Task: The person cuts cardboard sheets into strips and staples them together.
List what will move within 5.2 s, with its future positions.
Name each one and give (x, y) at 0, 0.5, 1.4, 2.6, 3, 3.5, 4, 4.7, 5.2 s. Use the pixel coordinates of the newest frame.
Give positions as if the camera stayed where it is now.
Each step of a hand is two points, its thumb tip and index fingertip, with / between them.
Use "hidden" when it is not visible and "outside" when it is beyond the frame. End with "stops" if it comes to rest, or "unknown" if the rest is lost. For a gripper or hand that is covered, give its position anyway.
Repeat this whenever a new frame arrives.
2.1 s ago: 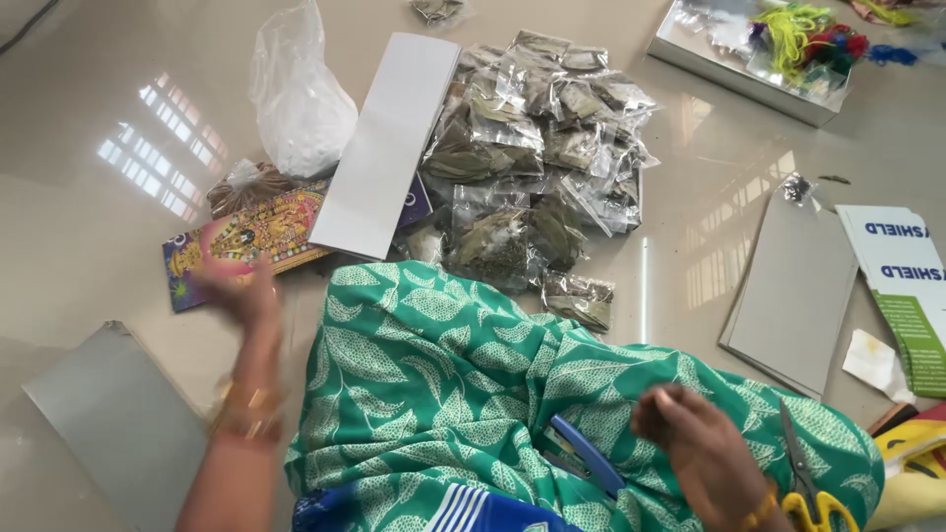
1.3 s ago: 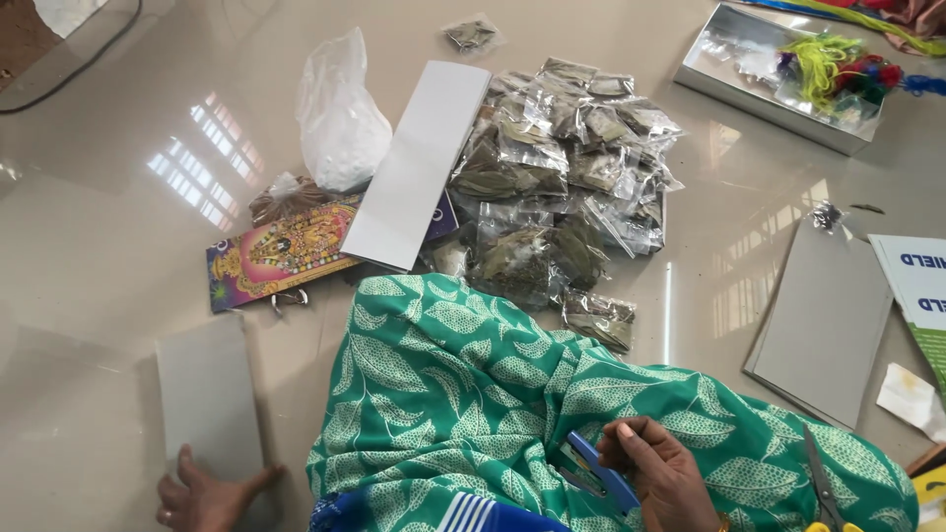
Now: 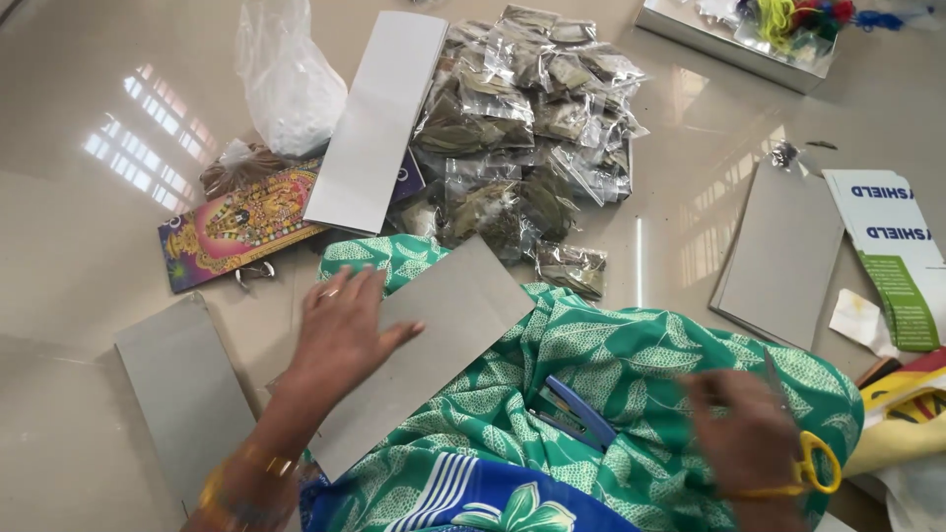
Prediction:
grey-white cardboard sheet: (421, 355) (408, 278) (447, 176) (458, 250) (458, 250) (458, 262) (458, 267) (449, 276) (450, 281)
yellow-handled scissors: (806, 448) (794, 444) (685, 357) (564, 353) (567, 350) (581, 334) (588, 323) stops
left hand: (420, 329)/(378, 273) (442, 307)/(454, 281) (435, 152)/(425, 150) (505, 272)/(513, 268) (508, 277)/(514, 271) (528, 297)/(534, 288) (535, 306)/(535, 295) (545, 321)/(550, 318) (539, 319)/(542, 308)
right hand: (682, 383)/(700, 391) (796, 492)/(836, 471) (724, 385)/(658, 387) (560, 359)/(549, 377) (559, 366)/(558, 372) (574, 345)/(568, 361) (575, 330)/(569, 350) (581, 323)/(578, 376) (585, 330)/(582, 358)

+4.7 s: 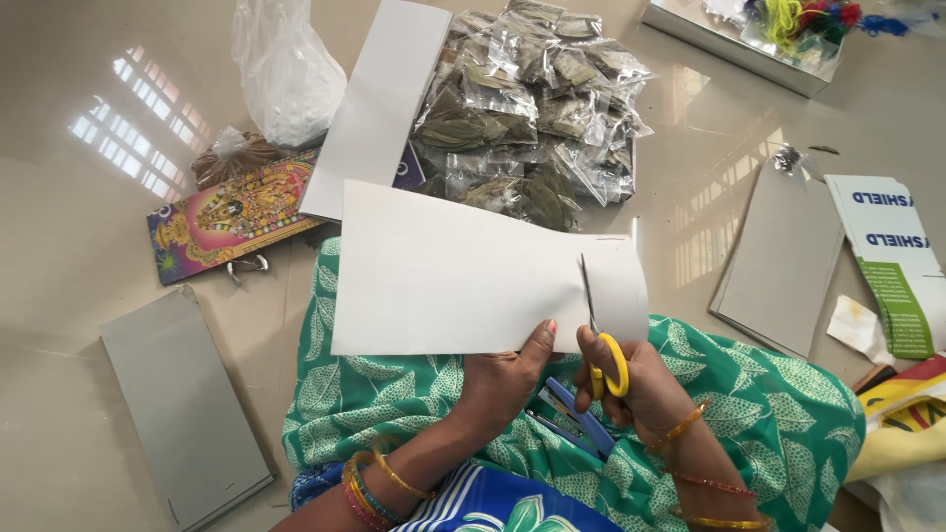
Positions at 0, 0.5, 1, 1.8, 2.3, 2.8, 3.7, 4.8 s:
grey-white cardboard sheet: (466, 281) (465, 286) (473, 295) (424, 326) (424, 326) (424, 326) (424, 326) (438, 326)
grey-white cardboard sheet: (186, 408) (186, 408) (186, 408) (186, 408) (174, 409) (35, 406) (398, 423) (218, 290)
yellow-handled scissors: (599, 334) (597, 330) (608, 320) (597, 299) (717, 358) (830, 414) (764, 419) (750, 426)
small cardboard offcut: (618, 284) (621, 279) (632, 284) (577, 343) hidden hidden hidden hidden
left hand: (552, 326)/(556, 323) (545, 324)/(548, 312) (556, 339)/(565, 336) (243, 369)/(148, 378) (259, 434)/(137, 442) (46, 425)/(68, 393) (288, 360)/(312, 374) (394, 267)/(394, 265)
right hand: (588, 328)/(583, 382) (591, 336)/(586, 363) (603, 323)/(585, 351) (570, 328)/(613, 307) unknown

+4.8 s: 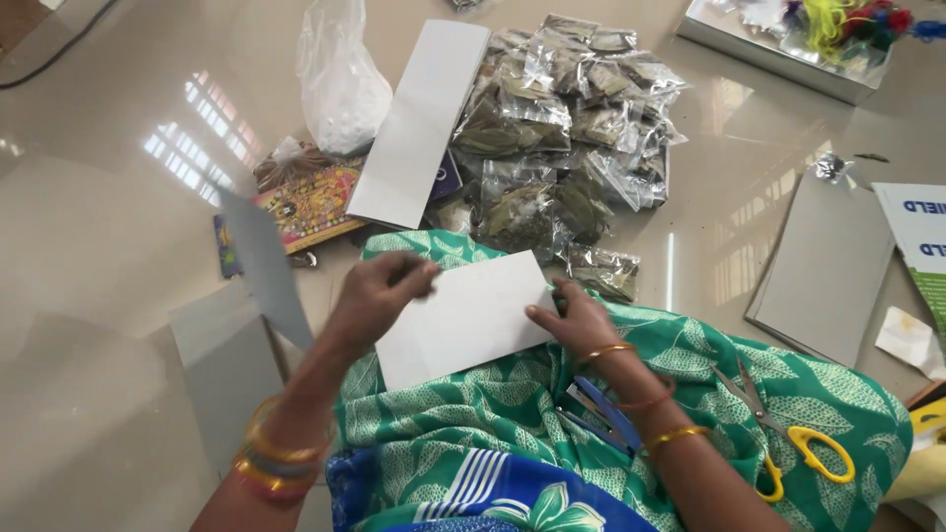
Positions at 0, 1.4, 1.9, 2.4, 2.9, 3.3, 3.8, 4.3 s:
grey-white cardboard sheet: (463, 318) (692, 269) (562, 296) (566, 297) (573, 291) (547, 248) (608, 207) (645, 156)
grey-white cardboard sheet: (266, 266) (416, 336) (410, 356) (421, 357) (425, 358) (425, 342) (470, 337) (491, 271)
left hand: (423, 261)/(423, 259) (440, 366)/(424, 340) (490, 245)/(480, 271) (510, 298)/(502, 287) (512, 297)/(506, 288) (491, 268)/(487, 252) (539, 232)/(537, 228) (413, 282)/(425, 285)
right hand: (531, 312)/(554, 284) (797, 318)/(797, 307) (641, 279)/(644, 269) (636, 279)/(638, 271) (643, 271)/(646, 262) (662, 280)/(679, 274) (593, 287)/(598, 277) (629, 231)/(638, 226)

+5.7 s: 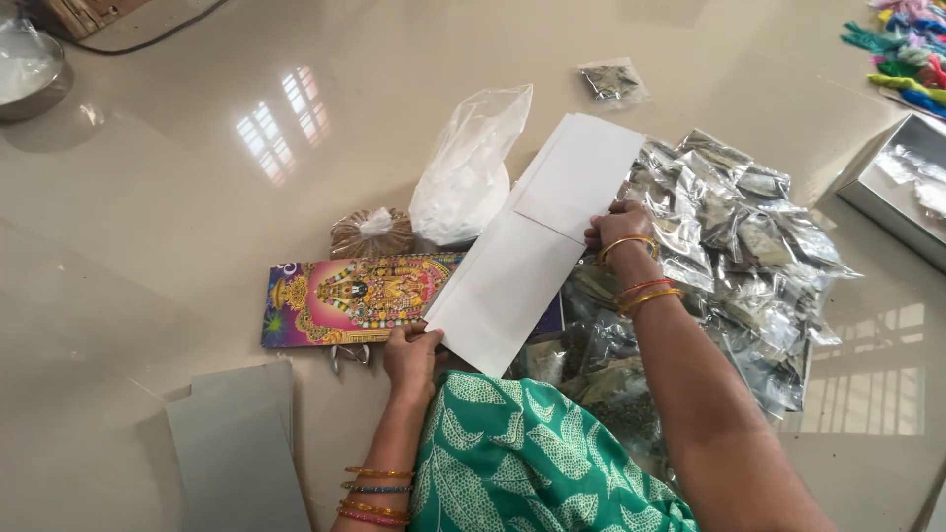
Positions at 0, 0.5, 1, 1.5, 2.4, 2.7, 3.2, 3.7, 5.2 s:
grey-white cardboard sheet: (579, 177) (637, 198) (632, 466) (642, 498) outside outside (620, 486) (556, 418) (689, 461)
grey-white cardboard sheet: (500, 293) (480, 340) outside outside outside outside outside outside outside
left hand: (441, 330)/(427, 324) (368, 377)/(354, 369) (512, 488)/(498, 419) outside/(513, 523) outside outside (504, 493)/(497, 473) (468, 447)/(460, 436) (527, 513)/(516, 493)
right hand: (599, 216)/(611, 207) (649, 258)/(664, 247) outside/(644, 531) outside outside outside outside outside outside

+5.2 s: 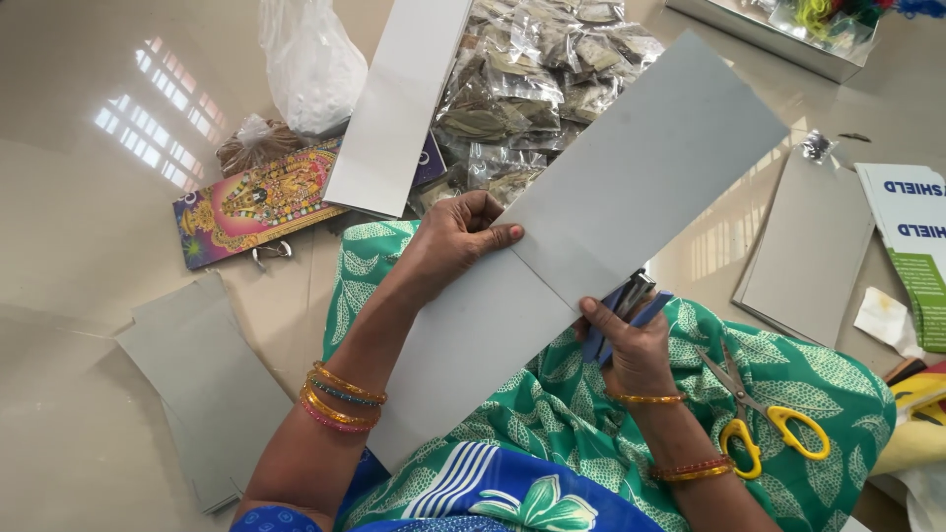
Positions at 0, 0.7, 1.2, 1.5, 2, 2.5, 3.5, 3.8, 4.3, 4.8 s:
grey-white cardboard sheet: (647, 173) (664, 167) (669, 168) (669, 169) (649, 169) (623, 163) (632, 176) (659, 170) (676, 188) (648, 239)
grey-white cardboard sheet: (461, 352) (468, 347) (471, 350) (473, 348) (474, 347) (469, 345) (468, 342) (476, 338) (477, 339) (459, 358)
blue stapler: (624, 315) (628, 312) (627, 310) (627, 309) (631, 310) (626, 322) (606, 328) (600, 317) (627, 326) (627, 393)
left hand: (521, 231)/(512, 231) (528, 228)/(506, 235) (541, 233)/(534, 219) (544, 230)/(533, 222) (546, 230)/(539, 215) (533, 222)/(533, 210) (539, 232)/(540, 213) (551, 233)/(551, 216) (556, 249)/(551, 237) (544, 267)/(536, 251)
right hand: (586, 305)/(595, 302) (597, 296)/(608, 286) (600, 297)/(614, 287) (600, 295)/(614, 286) (605, 293)/(620, 284) (641, 295)/(629, 301) (608, 315)/(586, 308) (604, 312)/(594, 323) (637, 302)/(619, 305) (625, 382)/(614, 360)

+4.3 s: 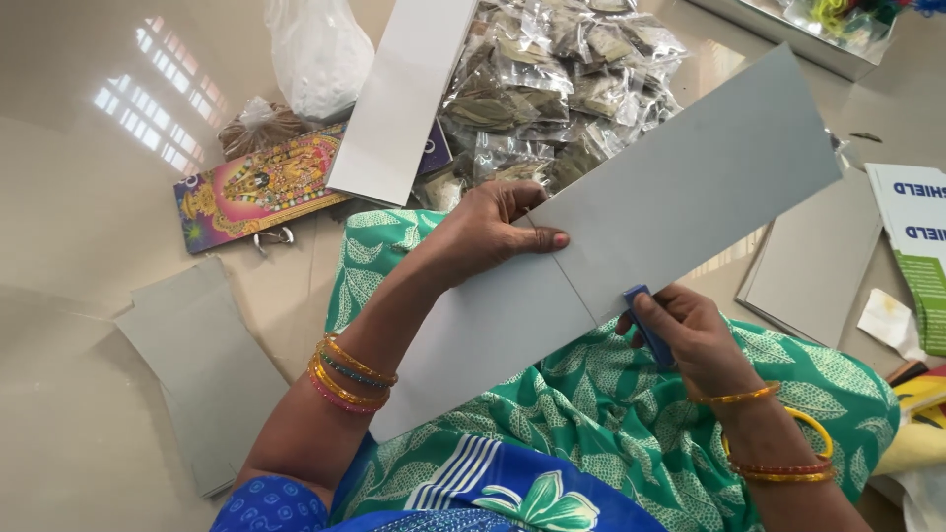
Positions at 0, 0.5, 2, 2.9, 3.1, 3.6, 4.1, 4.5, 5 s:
grey-white cardboard sheet: (687, 185) (658, 235) (659, 186) (665, 159) (689, 149) (754, 141) (799, 157) (568, 12) (446, 32)
grey-white cardboard sheet: (480, 332) (461, 351) (468, 302) (481, 328) (473, 331) (464, 343) (493, 304) (435, 180) (392, 142)
blue stapler: (647, 325) (638, 388) (938, 177) (612, 281) (612, 283) (602, 293) (649, 281) (602, 306) (556, 377)
left hand: (564, 243)/(559, 230) (551, 261)/(542, 245) (544, 221)/(541, 208) (553, 217)/(545, 211) (559, 230)/(557, 210) (567, 292)/(552, 257) (425, 298)/(446, 232) (361, 200)/(360, 178) (356, 143)/(311, 112)
right hand: (643, 299)/(623, 302) (628, 379)/(617, 357) (826, 210)/(838, 160) (613, 265)/(599, 259) (609, 266)/(601, 247) (594, 296)/(596, 272) (645, 259)/(644, 238) (604, 281)/(586, 295) (540, 395)/(557, 354)

